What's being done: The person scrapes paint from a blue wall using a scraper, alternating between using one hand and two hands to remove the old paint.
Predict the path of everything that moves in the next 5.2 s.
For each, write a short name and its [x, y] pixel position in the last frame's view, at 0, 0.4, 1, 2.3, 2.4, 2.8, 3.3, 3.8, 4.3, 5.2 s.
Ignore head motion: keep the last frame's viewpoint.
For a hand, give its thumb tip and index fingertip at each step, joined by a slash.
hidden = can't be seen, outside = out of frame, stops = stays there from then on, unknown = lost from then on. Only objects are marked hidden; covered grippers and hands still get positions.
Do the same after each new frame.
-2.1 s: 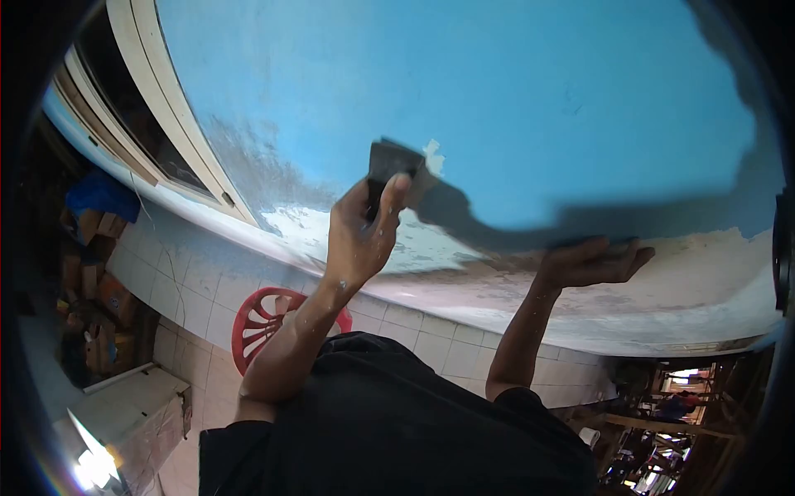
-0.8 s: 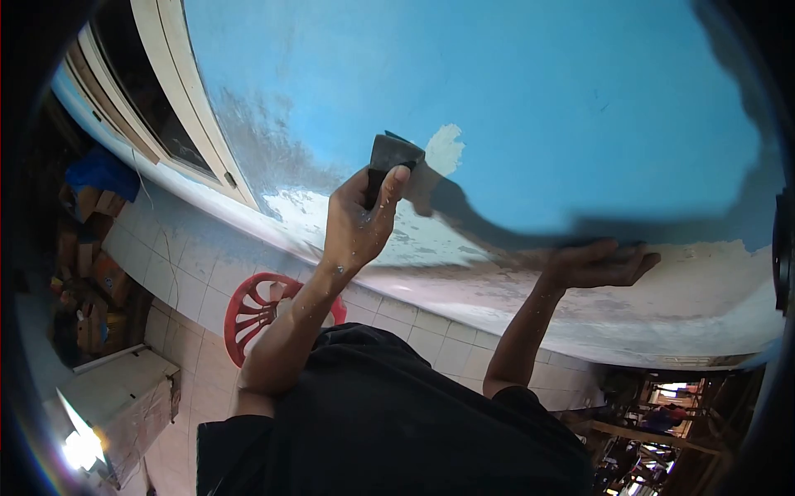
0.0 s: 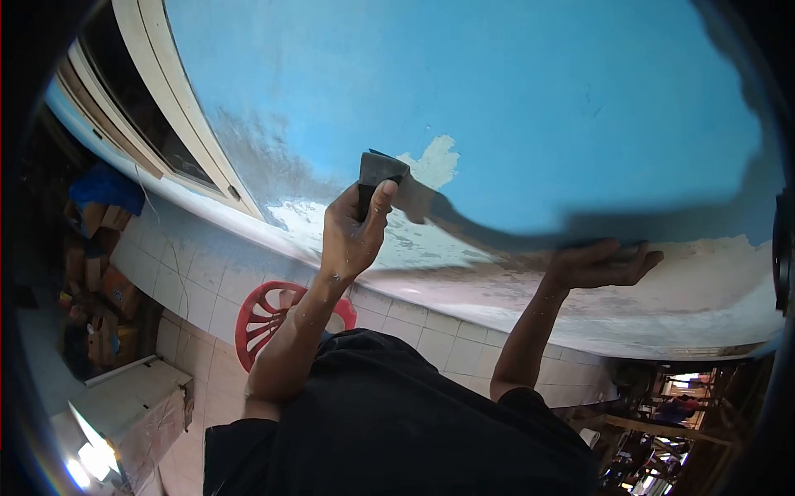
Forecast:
metal paint scraper with dark handle: [379, 180] [378, 165] [383, 178] [387, 173] [386, 178] [384, 173] [385, 165] [387, 162] [385, 171] [390, 152]
left hand: [391, 180]/[388, 207] [391, 174]/[393, 196] [394, 184]/[390, 210] [397, 182]/[396, 209] [398, 185]/[399, 212] [397, 177]/[393, 204] [396, 173]/[396, 204] [400, 169]/[395, 198] [398, 176]/[392, 203] [404, 159]/[394, 191]

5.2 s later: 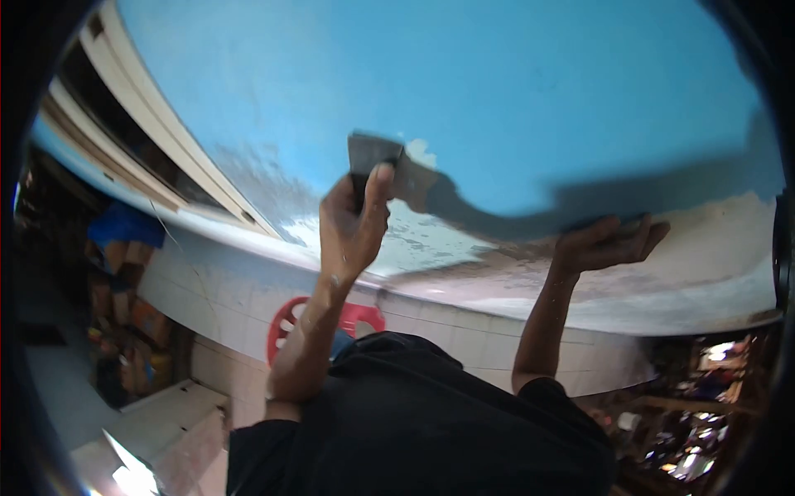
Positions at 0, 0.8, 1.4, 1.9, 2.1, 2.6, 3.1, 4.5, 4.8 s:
metal paint scraper with dark handle: [371, 161] [386, 161] [384, 173] [375, 161] [381, 169] [375, 158] [386, 169] [390, 175] [386, 168]
left hand: [384, 166]/[382, 196] [403, 165]/[396, 194] [400, 177]/[393, 208] [388, 164]/[391, 194] [388, 172]/[396, 201] [382, 160]/[398, 190] [393, 169]/[414, 196] [404, 183]/[403, 192] [398, 177]/[397, 181]

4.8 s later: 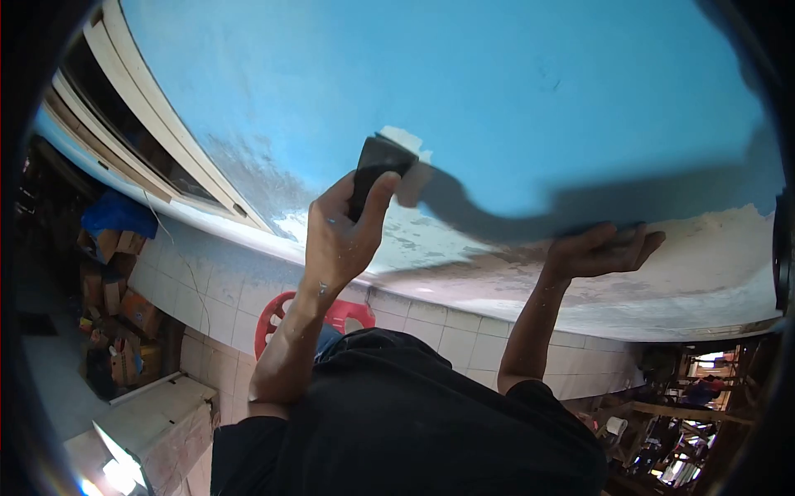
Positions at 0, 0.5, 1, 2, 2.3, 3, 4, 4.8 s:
metal paint scraper with dark handle: [380, 167] [390, 157] [385, 155] [293, 262] [335, 266] [409, 240] [406, 220] [405, 224]
left hand: [392, 177]/[391, 181] [397, 175]/[393, 176] [398, 163]/[397, 167] [291, 271]/[282, 272] [341, 282]/[339, 279] [285, 190]/[265, 150] [314, 211]/[278, 152] [322, 214]/[267, 141]

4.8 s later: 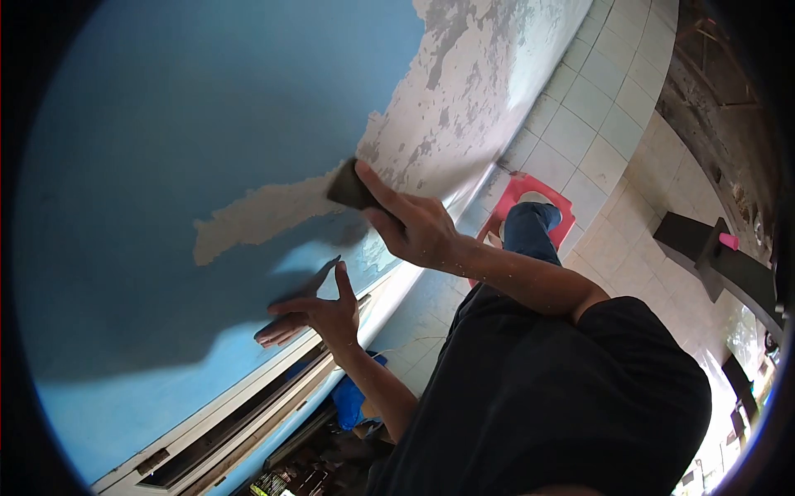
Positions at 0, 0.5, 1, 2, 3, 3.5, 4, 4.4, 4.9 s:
metal paint scraper with dark handle: [355, 190] [355, 195] [342, 184] [344, 192] [337, 205] [318, 204] [324, 213] [319, 213] [301, 216]
left hand: [347, 264]/[264, 311] [346, 266]/[265, 312] [345, 265]/[266, 311] [336, 271]/[267, 316] [345, 269]/[267, 311] [344, 270]/[267, 311] [344, 271]/[268, 309] [334, 272]/[270, 295] [342, 271]/[276, 288]
right hand: [369, 218]/[368, 164] [370, 223]/[367, 165] [361, 215]/[356, 155] [365, 220]/[356, 162] [354, 230]/[341, 177] [338, 231]/[320, 176] [343, 229]/[320, 180] [337, 231]/[309, 186] [326, 237]/[292, 187]

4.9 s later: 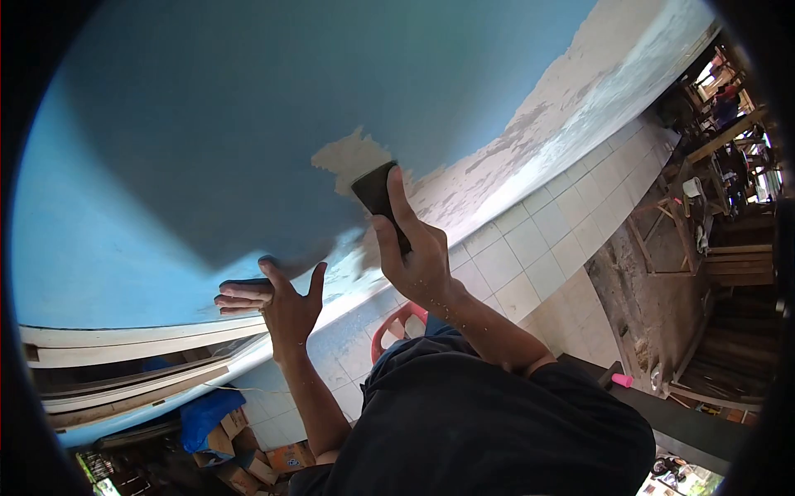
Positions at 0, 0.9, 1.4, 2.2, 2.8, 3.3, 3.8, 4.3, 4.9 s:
metal paint scraper with dark handle: [380, 196] [379, 188] [376, 184] [371, 178] [366, 163] [381, 199] [406, 181] [371, 181] [373, 169]
right hand: [380, 224]/[399, 171] [380, 219]/[398, 163] [378, 214]/[396, 154] [373, 212]/[392, 147] [370, 201]/[389, 129] [386, 237]/[384, 168] [413, 194]/[405, 242] [384, 187]/[376, 243] [382, 175]/[376, 235]

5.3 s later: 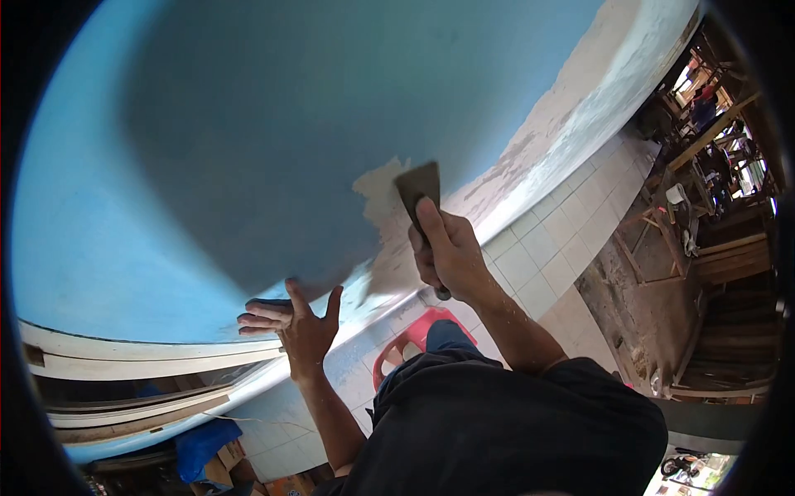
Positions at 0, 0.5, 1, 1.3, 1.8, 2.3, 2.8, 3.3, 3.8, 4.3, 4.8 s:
metal paint scraper with dark handle: [421, 197] [428, 175] [430, 186] [433, 182] [429, 173] [432, 222] [438, 217] stops
right hand: [426, 195]/[420, 245] [433, 181]/[431, 230] [433, 191]/[431, 238] [437, 188]/[431, 235] [434, 181]/[423, 227] [431, 224]/[426, 252] [438, 217]/[432, 247] stops

